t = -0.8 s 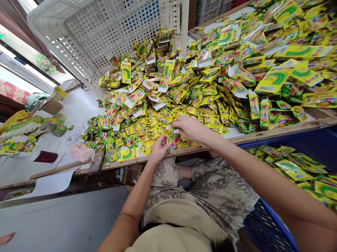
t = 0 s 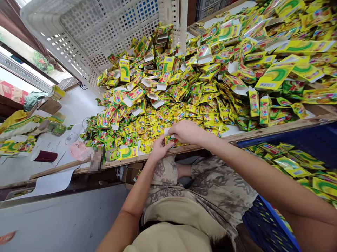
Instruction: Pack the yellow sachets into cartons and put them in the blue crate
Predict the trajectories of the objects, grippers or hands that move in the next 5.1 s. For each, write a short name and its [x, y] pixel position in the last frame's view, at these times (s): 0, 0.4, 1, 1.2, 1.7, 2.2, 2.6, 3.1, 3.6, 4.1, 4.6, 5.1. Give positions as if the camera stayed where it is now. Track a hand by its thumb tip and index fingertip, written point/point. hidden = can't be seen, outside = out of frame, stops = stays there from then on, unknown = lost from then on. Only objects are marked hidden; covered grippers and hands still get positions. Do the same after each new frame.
yellow-green printed carton: [170, 139] [170, 139] [167, 139] [168, 138] [167, 139] [168, 141] [169, 140] [169, 142] [177, 139] hidden hidden hidden
left hand: [175, 142]/[173, 136] [177, 142]/[172, 134] [165, 131]/[169, 128] [166, 130]/[169, 128] [166, 132]/[167, 129] [167, 137]/[166, 135] [166, 135]/[166, 133] [167, 143]/[168, 137] [160, 141]/[157, 132] [154, 142]/[148, 136] [131, 141]/[125, 137] [143, 134]/[144, 134]
right hand: [176, 134]/[173, 135] [175, 134]/[169, 134] [170, 132]/[169, 130] [171, 130]/[169, 127] [169, 129]/[169, 129] [171, 136]/[169, 135] [172, 134]/[170, 134] [173, 140]/[170, 138] [188, 133]/[185, 129] [168, 147]/[164, 143] [164, 138]/[161, 137] [159, 137]/[162, 135]

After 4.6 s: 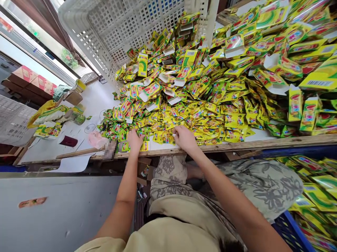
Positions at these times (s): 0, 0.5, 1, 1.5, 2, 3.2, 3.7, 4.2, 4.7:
stack of yellow sachets: hidden [165, 137] [171, 138] [169, 140] [171, 143] [176, 144] [183, 146] [190, 143] [200, 143]
left hand: [143, 135]/[138, 131] [157, 129]/[157, 129] [175, 136]/[168, 130] [174, 137]/[167, 133] [174, 138]/[165, 134] [181, 141]/[174, 136] [189, 149]/[180, 139] [191, 148]/[187, 139] [148, 97]/[145, 100]
right hand: [177, 135]/[173, 134] [172, 134]/[176, 132] [178, 139]/[183, 139] [177, 146]/[181, 145] [177, 149]/[181, 146] [179, 152]/[184, 154] [185, 145]/[186, 145] [189, 142]/[189, 140] [199, 141]/[202, 138]

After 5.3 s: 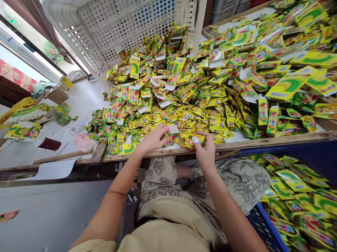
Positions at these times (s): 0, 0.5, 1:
stack of yellow sachets: [191, 140] [182, 130] [173, 130]
right hand: [195, 138]/[196, 134] [183, 130]/[182, 125] [179, 129]/[173, 127]

